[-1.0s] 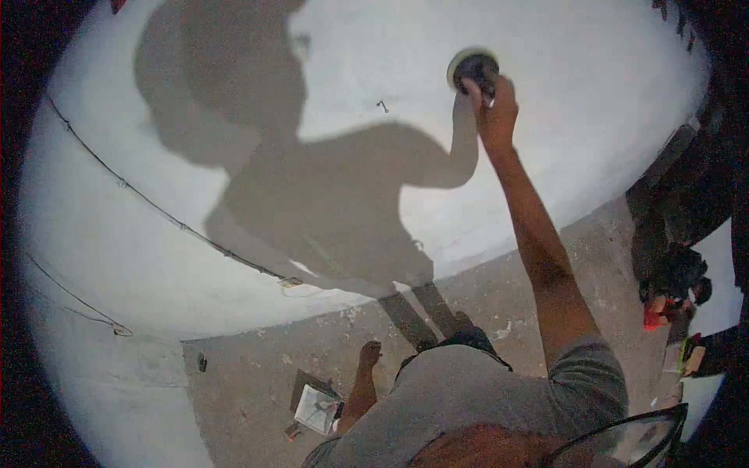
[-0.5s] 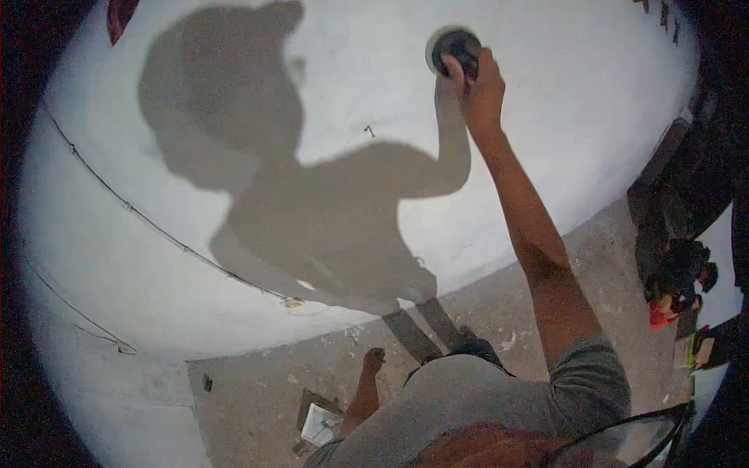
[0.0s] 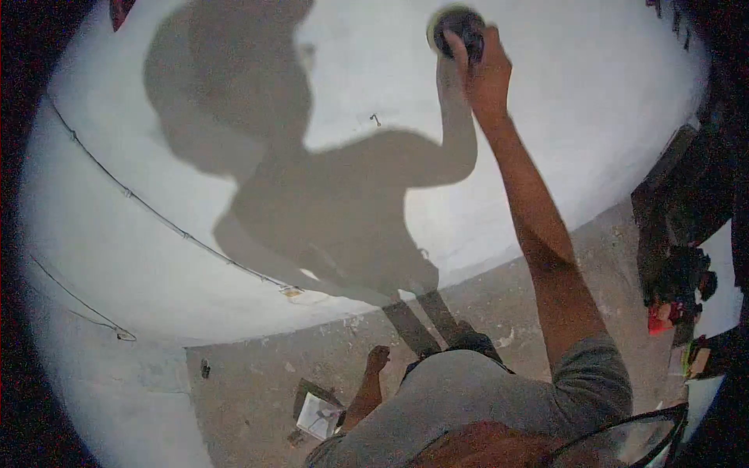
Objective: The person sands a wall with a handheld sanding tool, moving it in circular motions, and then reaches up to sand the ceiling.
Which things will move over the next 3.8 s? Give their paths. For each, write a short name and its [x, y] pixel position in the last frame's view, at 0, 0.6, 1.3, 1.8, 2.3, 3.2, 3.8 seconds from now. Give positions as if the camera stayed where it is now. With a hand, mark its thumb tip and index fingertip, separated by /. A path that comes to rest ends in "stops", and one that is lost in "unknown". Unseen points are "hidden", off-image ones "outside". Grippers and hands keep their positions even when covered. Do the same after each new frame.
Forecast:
round black and yellow hand sander: [456, 34] [423, 108] [410, 109] [430, 120] [395, 148] [352, 136] [356, 151]
left hand: [390, 359]/[388, 347] [389, 353]/[386, 346] [390, 358]/[388, 351] [382, 365]/[379, 359] [383, 347]/[382, 343] [379, 362]/[380, 362] [381, 361]/[386, 358]
right hand: [445, 43]/[468, 33] [409, 119]/[432, 102] [399, 129]/[416, 112] [421, 128]/[442, 117] [388, 162]/[401, 147] [342, 158]/[354, 139] [358, 169]/[361, 153]

